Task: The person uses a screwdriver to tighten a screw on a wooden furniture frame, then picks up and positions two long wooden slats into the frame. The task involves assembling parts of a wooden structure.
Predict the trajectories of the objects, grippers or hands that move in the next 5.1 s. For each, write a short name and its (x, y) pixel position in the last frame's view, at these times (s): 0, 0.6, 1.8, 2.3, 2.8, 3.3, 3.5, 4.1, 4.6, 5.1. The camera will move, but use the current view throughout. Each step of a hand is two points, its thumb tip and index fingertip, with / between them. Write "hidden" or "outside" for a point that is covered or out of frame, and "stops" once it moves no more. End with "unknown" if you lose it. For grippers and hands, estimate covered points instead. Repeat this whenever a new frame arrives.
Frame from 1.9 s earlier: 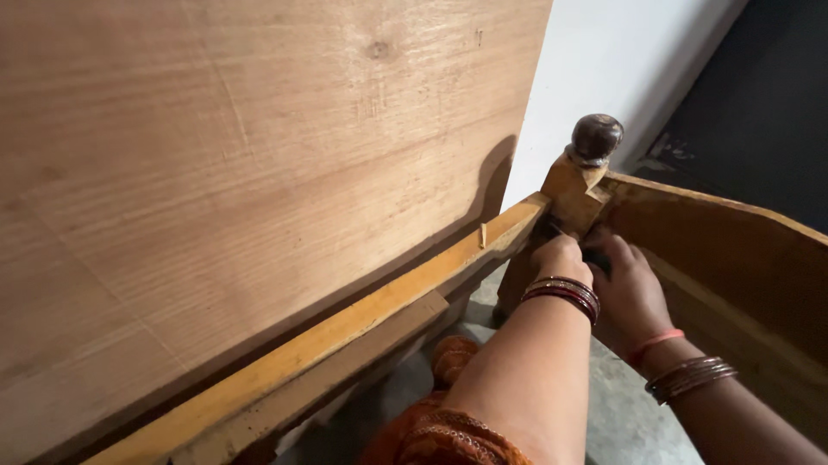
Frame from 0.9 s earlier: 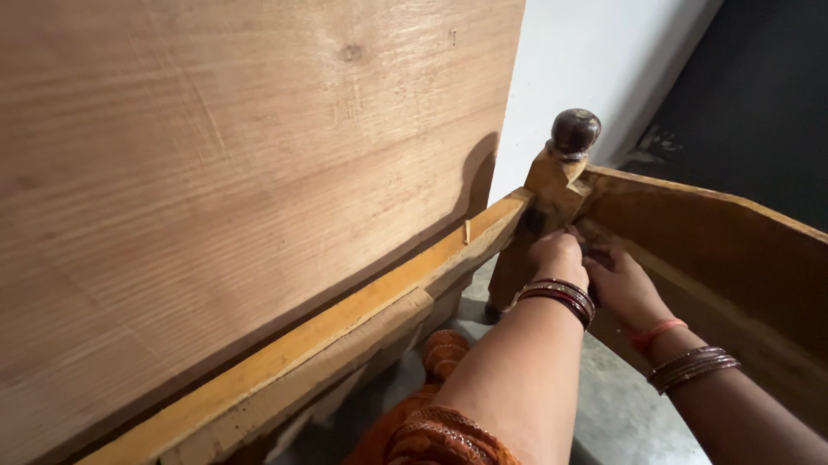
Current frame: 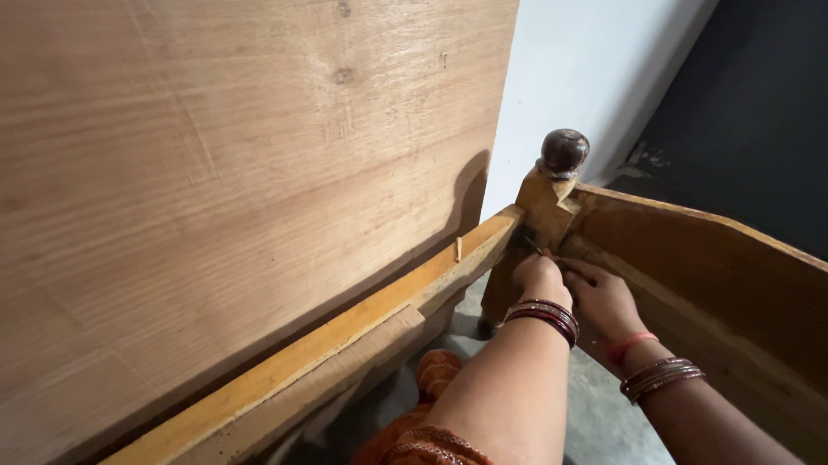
right hand: (566, 274)/(559, 263) (561, 279)/(556, 261) (564, 276)/(563, 253) (562, 267)/(562, 263) (561, 271)/(565, 250) (570, 268)/(573, 267) (565, 271)/(570, 255) (571, 260)/(566, 268) (566, 257)/(564, 253) (557, 275)/(566, 274)

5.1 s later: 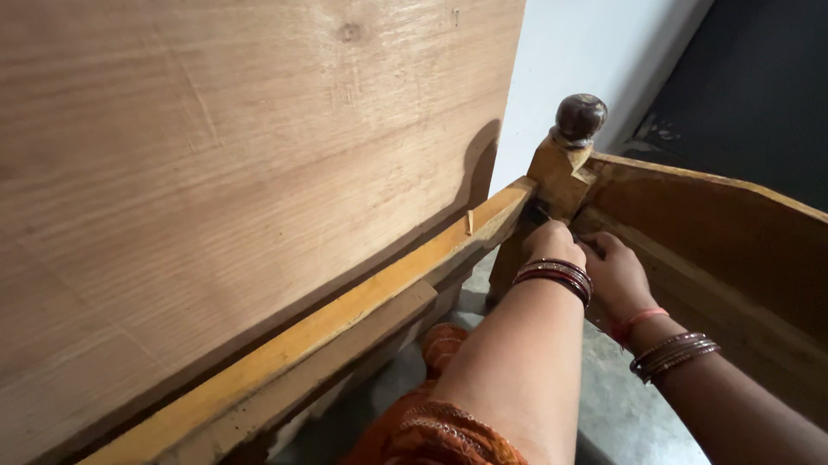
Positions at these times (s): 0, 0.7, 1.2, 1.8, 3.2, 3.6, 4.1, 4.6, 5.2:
right hand: (574, 247)/(582, 247) (588, 235)/(583, 237) (571, 246)/(574, 215) (578, 245)/(581, 230) (577, 233)/(563, 248) (569, 242)/(571, 228) (574, 245)/(571, 247) (585, 244)/(588, 238) (576, 247)/(572, 231)

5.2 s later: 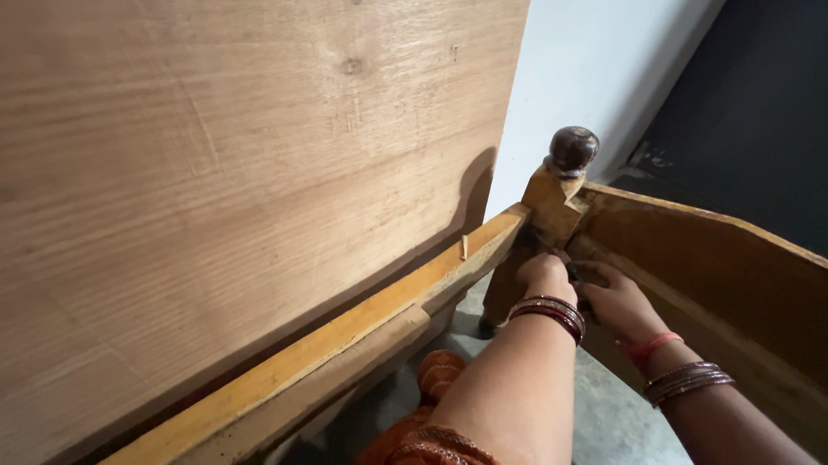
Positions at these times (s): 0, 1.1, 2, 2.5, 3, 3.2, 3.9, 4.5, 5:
right hand: (576, 283)/(572, 267) (570, 278)/(568, 262) (567, 278)/(565, 256) (591, 257)/(593, 253) (574, 266)/(577, 269) (573, 266)/(573, 264) (570, 272)/(575, 265) (570, 271)/(574, 263) (559, 281)/(565, 262)

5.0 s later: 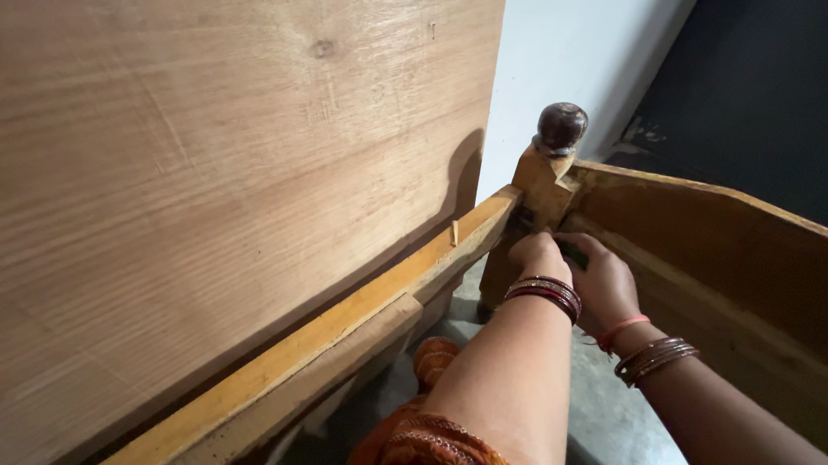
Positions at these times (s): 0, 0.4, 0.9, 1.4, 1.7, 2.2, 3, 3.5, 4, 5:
right hand: (555, 258)/(561, 238) (551, 257)/(559, 237) (553, 258)/(557, 250) (556, 256)/(557, 240) (555, 261)/(560, 236) (558, 259)/(560, 235) (560, 257)/(566, 233) (565, 261)/(559, 230) (575, 260)/(562, 231) (565, 250)/(574, 239)

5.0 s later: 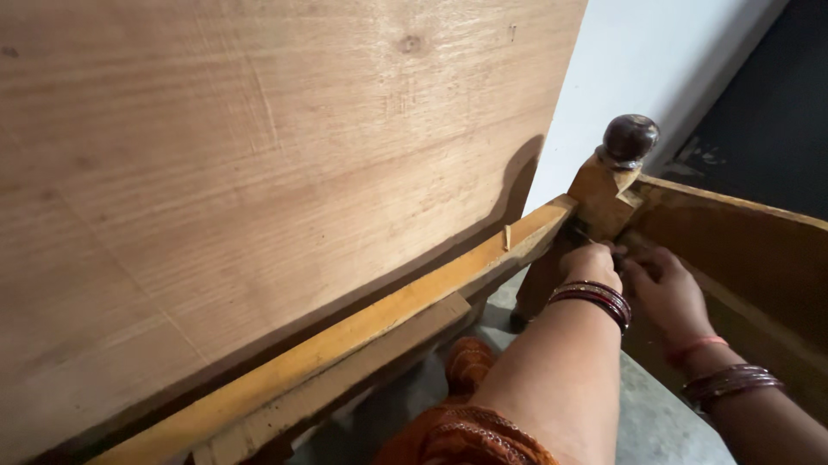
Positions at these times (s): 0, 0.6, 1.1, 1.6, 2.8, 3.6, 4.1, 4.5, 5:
right hand: (627, 262)/(637, 253) (646, 259)/(635, 265) (618, 262)/(631, 249) (629, 250)/(642, 247) (621, 279)/(646, 262) (621, 279)/(623, 255) (617, 276)/(609, 256) stops

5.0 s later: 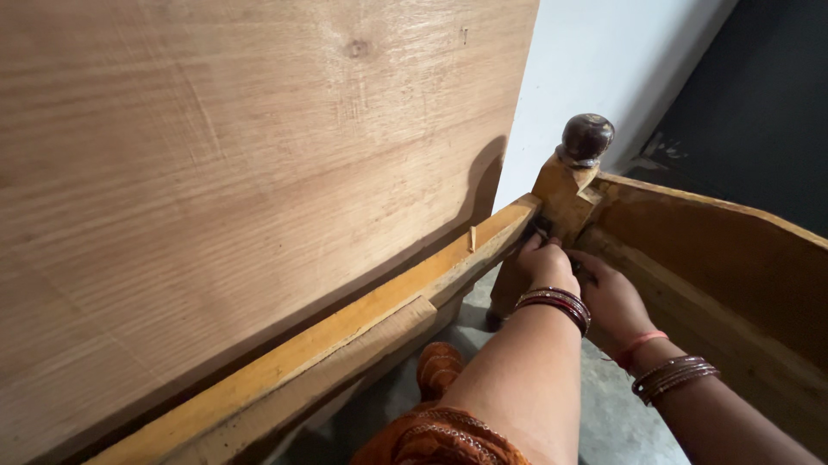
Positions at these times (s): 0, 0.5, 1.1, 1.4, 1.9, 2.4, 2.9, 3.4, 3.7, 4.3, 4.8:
screwdriver with dark green handle: (571, 257) (567, 255) (569, 257) (569, 259) (562, 253) (573, 252) (572, 250) (573, 251) (575, 247) (574, 252) (611, 237)
left hand: (554, 242)/(547, 228) (547, 240)/(546, 229) (555, 239)/(555, 230) (541, 244)/(550, 243) (542, 243)/(553, 240) (541, 245)/(553, 237) (543, 240)/(553, 233) (544, 237)/(555, 245) (544, 238)/(553, 247) (549, 238)/(558, 240) (591, 244)/(593, 236)
right hand: (576, 278)/(567, 254) (577, 277)/(568, 253) (576, 273)/(569, 253) (570, 274)/(569, 258) (560, 266)/(561, 243) (578, 259)/(582, 254) (577, 261)/(580, 258) (564, 278)/(579, 248) (577, 256)/(576, 249) (568, 278)/(582, 250) (613, 279)/(622, 243)

